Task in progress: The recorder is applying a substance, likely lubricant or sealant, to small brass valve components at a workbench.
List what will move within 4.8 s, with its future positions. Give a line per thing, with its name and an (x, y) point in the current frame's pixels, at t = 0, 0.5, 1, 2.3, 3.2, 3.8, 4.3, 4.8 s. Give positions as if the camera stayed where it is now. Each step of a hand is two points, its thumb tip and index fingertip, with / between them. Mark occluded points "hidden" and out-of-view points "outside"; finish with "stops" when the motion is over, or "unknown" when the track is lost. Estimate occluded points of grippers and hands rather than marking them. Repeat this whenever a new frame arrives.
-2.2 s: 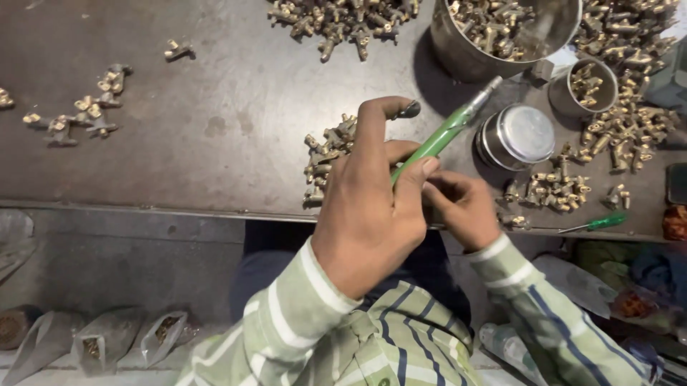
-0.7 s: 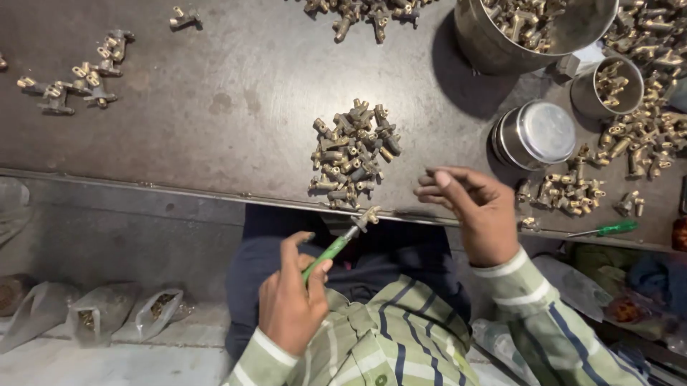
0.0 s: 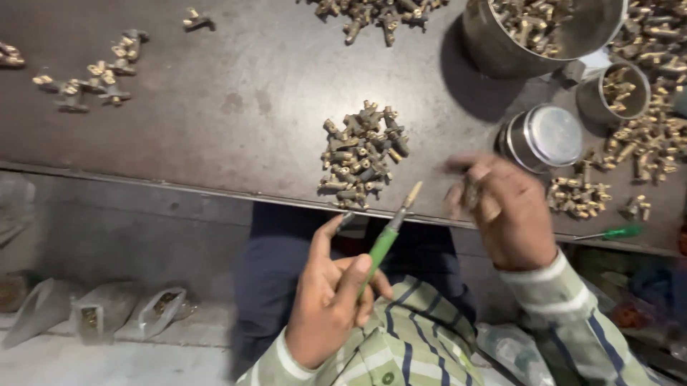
green-handled tool: (379, 250) (472, 274) (470, 287) (370, 241) (363, 240) (379, 246) (366, 232) (351, 242)
small brass valve: (471, 194) hidden hidden (442, 196) (423, 195) (448, 184) (432, 190) (419, 221)
left hand: (365, 258)/(349, 216) (373, 250)/(375, 185) (328, 214)/(383, 179) (346, 253)/(341, 221) (353, 243)/(341, 212) (368, 254)/(363, 230) (355, 252)/(349, 228) (345, 244)/(344, 210)
right hand: (477, 168)/(452, 162) (447, 231)/(429, 202) (442, 239)/(414, 216) (458, 189)/(434, 161) (442, 191)/(429, 178) (469, 173)/(457, 166) (465, 175)/(433, 168) (461, 185)/(443, 177)

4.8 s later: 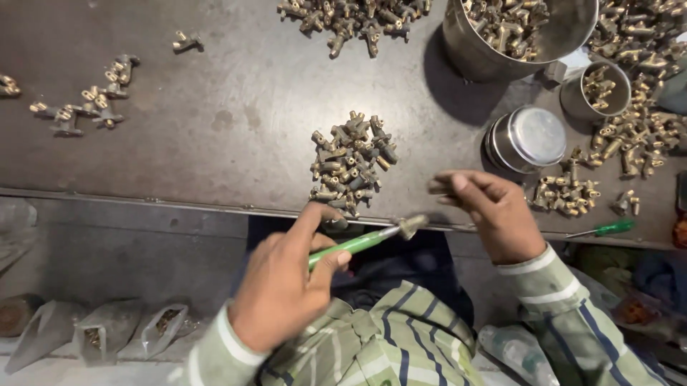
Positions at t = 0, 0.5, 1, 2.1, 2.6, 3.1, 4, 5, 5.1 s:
green-handled tool: (346, 249) (383, 194) (334, 225) (318, 256) (393, 242) (453, 289) (417, 254) (346, 242) (352, 241)
small brass valve: (384, 151) (384, 151) (408, 163) (353, 207) hidden hidden hidden (413, 195) (412, 205)
left hand: (340, 251)/(337, 218) (369, 207)/(359, 165) (326, 236)/(311, 212) (317, 264)/(301, 241) (387, 252)/(356, 204) (362, 260)/(367, 191) (390, 278)/(346, 200) (328, 252)/(320, 224) (331, 255)/(330, 228)
right hand: (454, 187)/(437, 180) (405, 151)/(404, 146) (419, 170)/(415, 163) (368, 208)/(363, 186) (410, 226)/(386, 215) (426, 240)/(403, 219) (418, 204)/(397, 198) (439, 189)/(418, 179) (432, 191)/(414, 183)

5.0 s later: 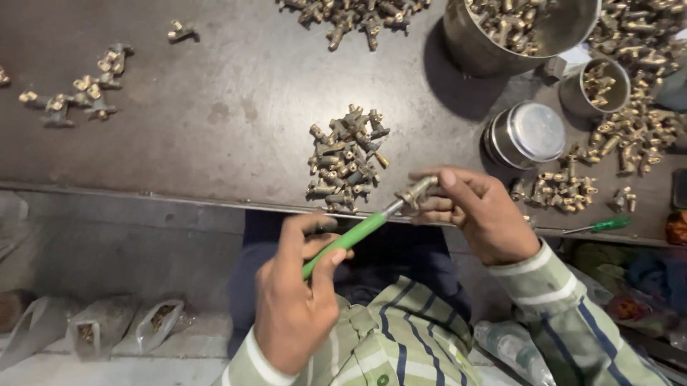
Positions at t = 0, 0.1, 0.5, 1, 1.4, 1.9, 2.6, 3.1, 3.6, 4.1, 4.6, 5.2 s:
green-handled tool: (350, 238) (356, 237) (350, 237) (355, 243) (360, 254) (359, 250) (340, 248) (332, 239) (309, 242) (314, 245) (319, 247) (323, 244)
small brass valve: (418, 192) (416, 203) (407, 203) (416, 206) (417, 202) (453, 169) (409, 208) (571, 62) hidden hidden hidden hidden
small brass valve: (375, 153) (375, 153) (375, 153) (375, 153) (375, 153) (375, 153) (375, 153) (375, 153) (374, 148) (376, 146) (384, 151) (405, 166)
left hand: (332, 248)/(325, 219) (336, 251)/(335, 224) (323, 258)/(331, 233) (336, 250)/(329, 225) (353, 264)/(346, 237) (351, 256)/(338, 226) (337, 255)/(319, 223) (330, 249)/(305, 215) (304, 253)/(280, 225) (309, 256)/(286, 228) (316, 256)/(294, 229) (320, 253)/(298, 226)
right hand: (444, 186)/(422, 176) (436, 189)/(418, 181) (428, 199)/(414, 189) (431, 196)/(420, 194) (435, 195)/(422, 188) (471, 170)/(455, 168) (419, 209)/(409, 201) (606, 21)/(586, 27) (395, 165)/(397, 155) (379, 158)/(377, 126) (385, 164)/(382, 143) (405, 171)/(411, 156)

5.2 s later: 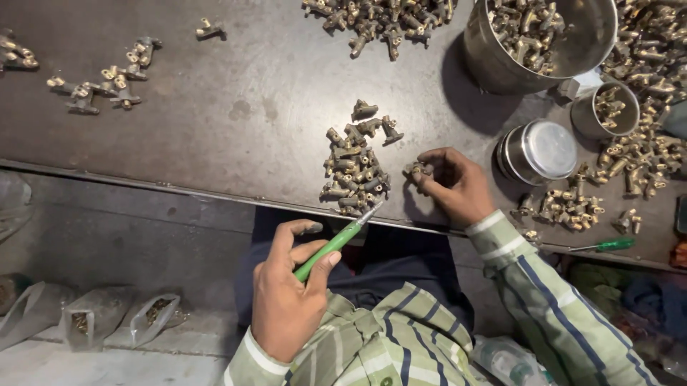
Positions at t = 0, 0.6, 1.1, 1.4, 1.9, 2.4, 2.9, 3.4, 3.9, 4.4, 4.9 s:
green-handled tool: (336, 243) (357, 239) (341, 254) (302, 252) (377, 251) (315, 256) (397, 250) (471, 290) (473, 287) (367, 221) (375, 236)
small brass valve: (419, 172) (422, 185) (382, 207) (332, 215) (430, 197) (359, 213) hidden hidden hidden (422, 214) (445, 193)
left hand: (333, 252)/(312, 224) (353, 241)/(336, 219) (339, 260)/(326, 229) (293, 268)/(286, 252) (374, 263)/(355, 225) (314, 265)/(294, 239) (389, 249)/(368, 208) (372, 258)/(400, 196) (356, 248)/(414, 194) (354, 239)/(339, 209) (360, 245)/(354, 217)
right hand: (417, 178)/(422, 163) (425, 188)/(421, 171) (392, 233)/(388, 206) (412, 192)/(399, 183) (427, 193)/(416, 177) (401, 194)/(393, 179) (423, 229)/(395, 216) (441, 250)/(421, 219) (447, 241)/(420, 215) (423, 198)/(402, 185) (459, 187)/(434, 167)

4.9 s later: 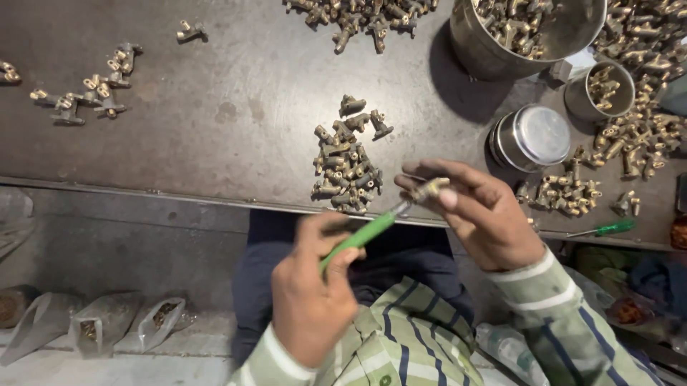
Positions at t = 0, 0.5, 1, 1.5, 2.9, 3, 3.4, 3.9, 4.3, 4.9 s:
green-handled tool: (361, 237) (354, 245) (362, 236) (370, 242) (386, 193) (349, 210) (364, 221) (374, 223) (346, 232) (315, 258)
small brass valve: (425, 192) (418, 202) (415, 194) (441, 181) hidden hidden hidden hidden hidden hidden
small brass valve: (380, 125) (380, 125) (380, 125) (380, 125) (380, 125) (379, 126) (413, 181) (414, 184) (393, 189) (356, 213)
left hand: (345, 246)/(338, 219) (339, 252)/(325, 219) (355, 246)/(347, 216) (359, 249)/(350, 224) (366, 206)/(355, 167) (336, 220)/(323, 185) (359, 239)/(355, 207) (365, 245)/(358, 218) (333, 254)/(328, 215) (310, 266)/(296, 245)
right hand: (443, 183)/(419, 163) (438, 207)/(420, 177) (431, 191)/(421, 177) (452, 179)/(439, 175) (403, 140)/(407, 121) (392, 136)/(396, 124) (421, 197)/(417, 192) (420, 203)/(419, 195) (397, 215)/(401, 203) (388, 203)/(381, 181)

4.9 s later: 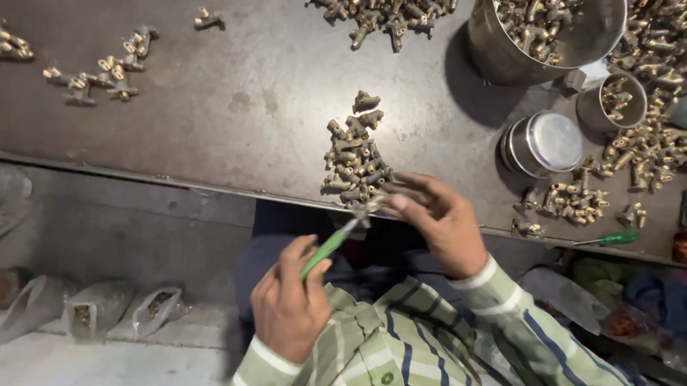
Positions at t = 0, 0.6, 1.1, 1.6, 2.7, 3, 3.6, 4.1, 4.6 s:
green-handled tool: (326, 250) (437, 253) (477, 297) (483, 294) (393, 238) (379, 232) (391, 240) (394, 241) (393, 235)
small brass valve: (368, 208) hidden hidden hidden (475, 198) (448, 195) (446, 196) (468, 200) (446, 195)
left hand: (321, 258)/(309, 236) (404, 257)/(380, 195) (368, 243)/(415, 183) (352, 214)/(420, 191) (369, 246)/(365, 214) (350, 244)/(352, 211) (372, 254)/(367, 219) (383, 249)/(375, 226) (391, 239)/(379, 209)
right hand: (402, 200)/(395, 178) (445, 222)/(423, 209) (446, 247)/(422, 220) (454, 240)/(430, 214) (481, 197)/(457, 170) (461, 198)/(447, 180) (462, 191)/(453, 178) (485, 182)/(460, 159) (465, 188)/(448, 179)

